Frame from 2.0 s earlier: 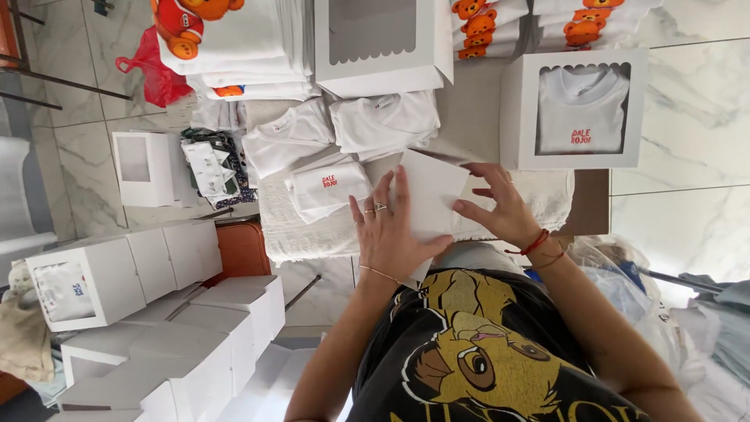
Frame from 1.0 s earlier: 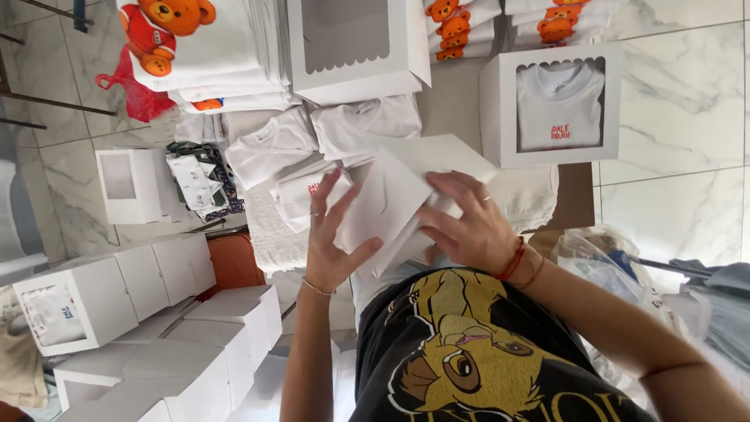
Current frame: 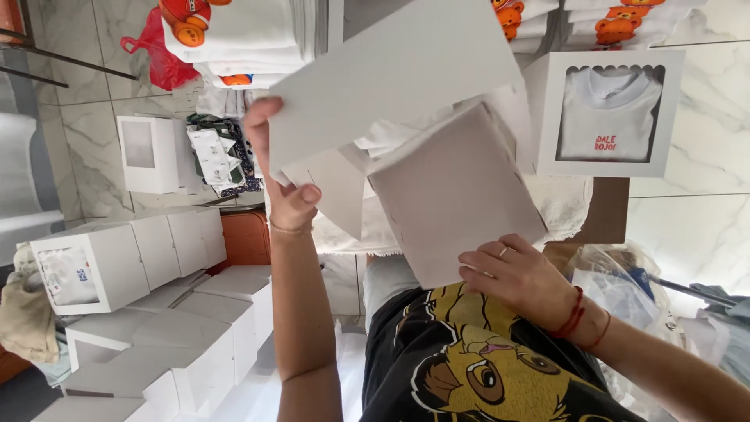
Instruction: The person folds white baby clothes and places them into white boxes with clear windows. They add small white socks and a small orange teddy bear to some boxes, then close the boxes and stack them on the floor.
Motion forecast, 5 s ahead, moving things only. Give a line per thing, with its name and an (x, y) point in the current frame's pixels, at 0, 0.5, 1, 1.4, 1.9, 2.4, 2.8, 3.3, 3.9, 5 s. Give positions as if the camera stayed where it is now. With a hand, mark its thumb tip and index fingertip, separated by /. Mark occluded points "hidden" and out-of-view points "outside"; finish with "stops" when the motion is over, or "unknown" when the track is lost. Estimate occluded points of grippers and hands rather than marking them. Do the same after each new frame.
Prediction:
white window box with hinged lid: (422, 147) (445, 179) (421, 174) (471, 147) (443, 150) (441, 145) (441, 145) (441, 145) (453, 133) (446, 133)
folded white blanket with orange bear print: (229, 21) (229, 21) (229, 21) (229, 21) outside (22, 11) (458, 225) (444, 219) (444, 197) (436, 183)
left hand: (321, 195)/(274, 108) (350, 169)/(353, 80) (321, 76)/(362, 95) (319, 64)/(341, 55) (175, 7)/(171, 39) (137, 148)/(116, 80) (400, 292)/(417, 241) (392, 221)/(379, 225) (388, 217)/(385, 179) (404, 222)/(387, 179)
right hand: (462, 292)/(465, 275) (507, 129)/(476, 148) (509, 205)/(506, 137) (534, 140)/(540, 127) (492, 136)/(483, 136) (524, 240)/(536, 227) (547, 249)/(535, 194) (470, 231)/(478, 214) (456, 201)/(467, 180) (458, 177)/(464, 146)

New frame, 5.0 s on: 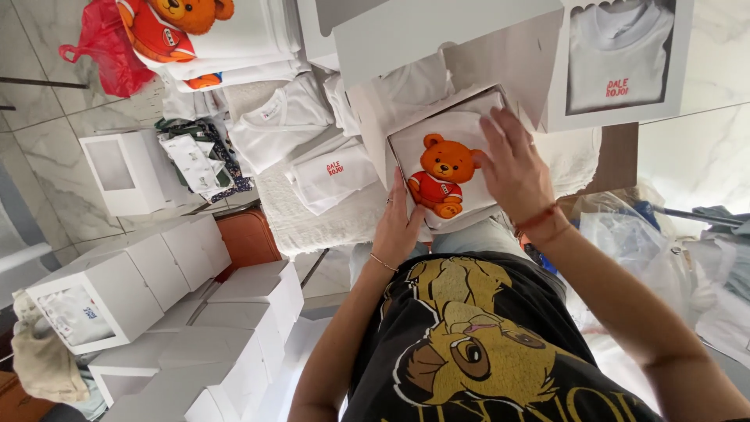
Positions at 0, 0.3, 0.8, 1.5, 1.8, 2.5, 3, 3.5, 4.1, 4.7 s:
white window box with hinged lid: (455, 105) (451, 104) (464, 106) (492, 113) (488, 118) stops
folded white blanket with orange bear print: (455, 164) (453, 162) (460, 166) (466, 180) (456, 173) stops
small white baby pants: hidden hidden hidden hidden hidden outside outside (235, 232) (244, 228) (473, 203)
left hand: (422, 208)/(398, 165) (443, 230)/(399, 165) (413, 231)/(401, 164) (419, 227)/(406, 169) (326, 147)/(332, 135) outside (209, 57)/(228, 36) (223, 235)/(228, 214) (242, 225)/(232, 211) (459, 202)/(455, 174)
right hand: (475, 153)/(479, 120) (478, 197)/(456, 164) (431, 207)/(444, 141) (417, 231)/(431, 161) (457, 210)/(452, 182) (433, 111)/(421, 100) (381, 29)/(316, 38) (278, 248)/(249, 189) (260, 236)/(265, 190) (469, 201)/(458, 173)

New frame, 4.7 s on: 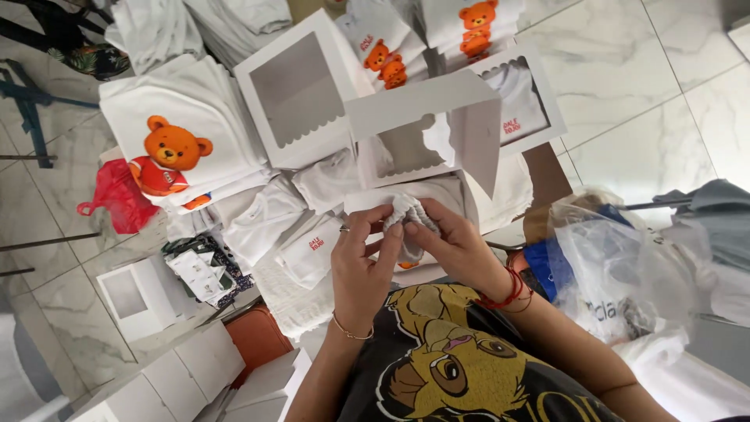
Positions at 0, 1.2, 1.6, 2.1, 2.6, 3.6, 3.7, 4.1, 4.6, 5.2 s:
small white baby pants: (408, 225) (435, 244) (442, 250) (440, 254) (412, 231) stops
white window box holding a DALE ROJO shirt: (518, 103) (518, 103) (518, 103) (518, 103) (518, 103) (527, 107) (522, 116) (518, 125) (520, 123) (574, 75)
left hand: (398, 227)/(391, 209) (412, 224)/(421, 232) (434, 240)/(436, 236) (456, 266)/(420, 211) (413, 248)/(404, 232) (544, 174)/(494, 168) (520, 174)/(489, 171) (472, 173)/(473, 177) (475, 180)/(477, 183) (516, 77)/(544, 71)
right hand: (410, 226)/(398, 209) (459, 221)/(438, 229) (455, 212)/(455, 236) (483, 256)/(461, 186) (419, 233)/(424, 209) (599, 110)/(575, 120) (604, 114)/(574, 129) (587, 121)/(571, 138) (596, 112)/(557, 137) (546, 121)/(531, 116)

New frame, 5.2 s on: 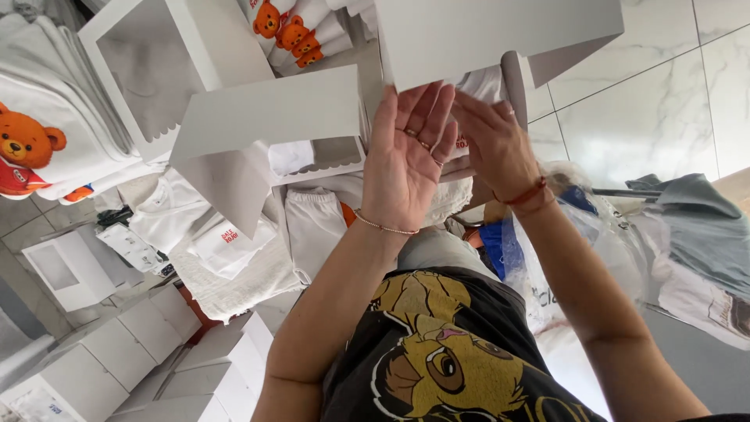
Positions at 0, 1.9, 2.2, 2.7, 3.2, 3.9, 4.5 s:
white window box holding a DALE ROJO shirt: (486, 82) (473, 115) (468, 120) (470, 119) (452, 115) (445, 119) (444, 136)
left hand: (386, 97)/(429, 87) (464, 222)/(468, 196) (417, 200)/(429, 203) (413, 184)/(406, 179) (428, 207)/(420, 203) (426, 240)/(426, 185) (396, 279)/(405, 257)
right hand: (468, 126)/(452, 118) (530, 175)/(533, 150) (587, 150)/(543, 149) (565, 134)/(558, 126) (517, 148)/(538, 127) (465, 167)/(501, 132) (454, 216)/(456, 204)

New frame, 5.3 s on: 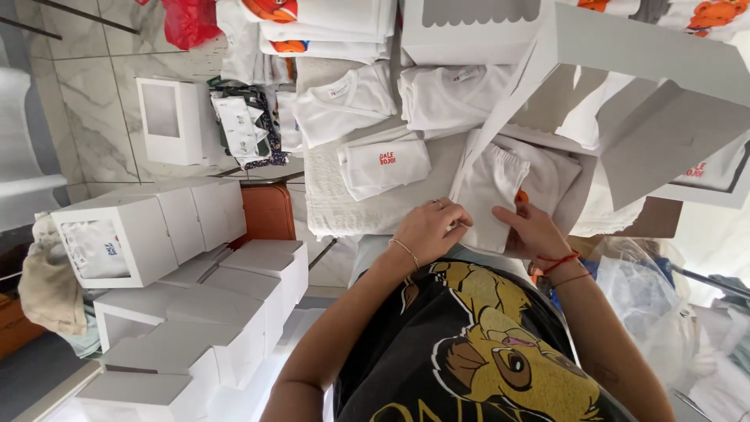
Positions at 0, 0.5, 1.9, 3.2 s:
white window box with hinged lid: (557, 141) (562, 142) (551, 159) (551, 159)
left hand: (462, 228)/(462, 225) (438, 226)/(445, 210) (340, 137)/(347, 107) (285, 127)/(286, 111)
right hand: (480, 205)/(495, 207) (489, 216)/(508, 186) (429, 216)/(421, 211) (293, 167)/(287, 160)

